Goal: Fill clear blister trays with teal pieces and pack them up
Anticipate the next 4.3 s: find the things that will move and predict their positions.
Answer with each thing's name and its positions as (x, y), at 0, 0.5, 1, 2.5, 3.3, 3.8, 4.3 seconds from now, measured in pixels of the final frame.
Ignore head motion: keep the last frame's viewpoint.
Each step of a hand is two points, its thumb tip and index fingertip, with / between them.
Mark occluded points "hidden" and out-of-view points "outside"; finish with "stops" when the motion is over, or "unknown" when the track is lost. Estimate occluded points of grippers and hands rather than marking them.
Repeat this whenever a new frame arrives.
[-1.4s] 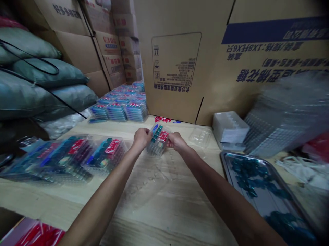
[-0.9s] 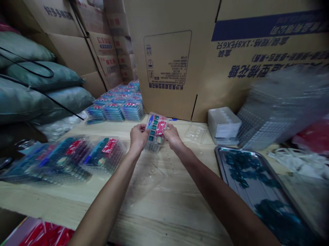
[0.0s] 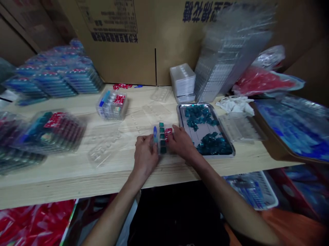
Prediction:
clear blister tray with red pieces and blue pen: (164, 138) (169, 143) (167, 137) (166, 137) (166, 139) (162, 137) (161, 136)
clear blister insert with a row of teal pieces: (162, 137) (185, 124) (193, 124) stops
left hand: (155, 145)/(155, 136) (173, 126)/(176, 122) (170, 148)/(171, 151) (169, 147)/(172, 150) (167, 142)/(164, 142) (167, 142)/(170, 143) (170, 147)/(171, 148)
right hand: (170, 135)/(171, 129) (193, 106)/(182, 112) (206, 110)/(189, 112) (205, 111)/(191, 113) stops

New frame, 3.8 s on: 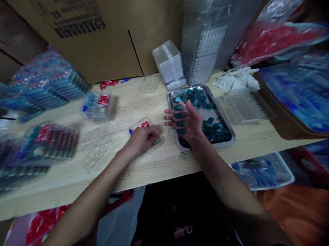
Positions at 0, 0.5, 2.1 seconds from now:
clear blister tray with red pieces and blue pen: (147, 135) (146, 133) (139, 136)
clear blister insert with a row of teal pieces: (178, 115) (178, 116) (145, 107)
left hand: (155, 138)/(159, 138) (159, 142)/(160, 144) (128, 134)/(129, 131)
right hand: (188, 100)/(175, 103) (188, 100)/(173, 102) (150, 93)/(152, 91)

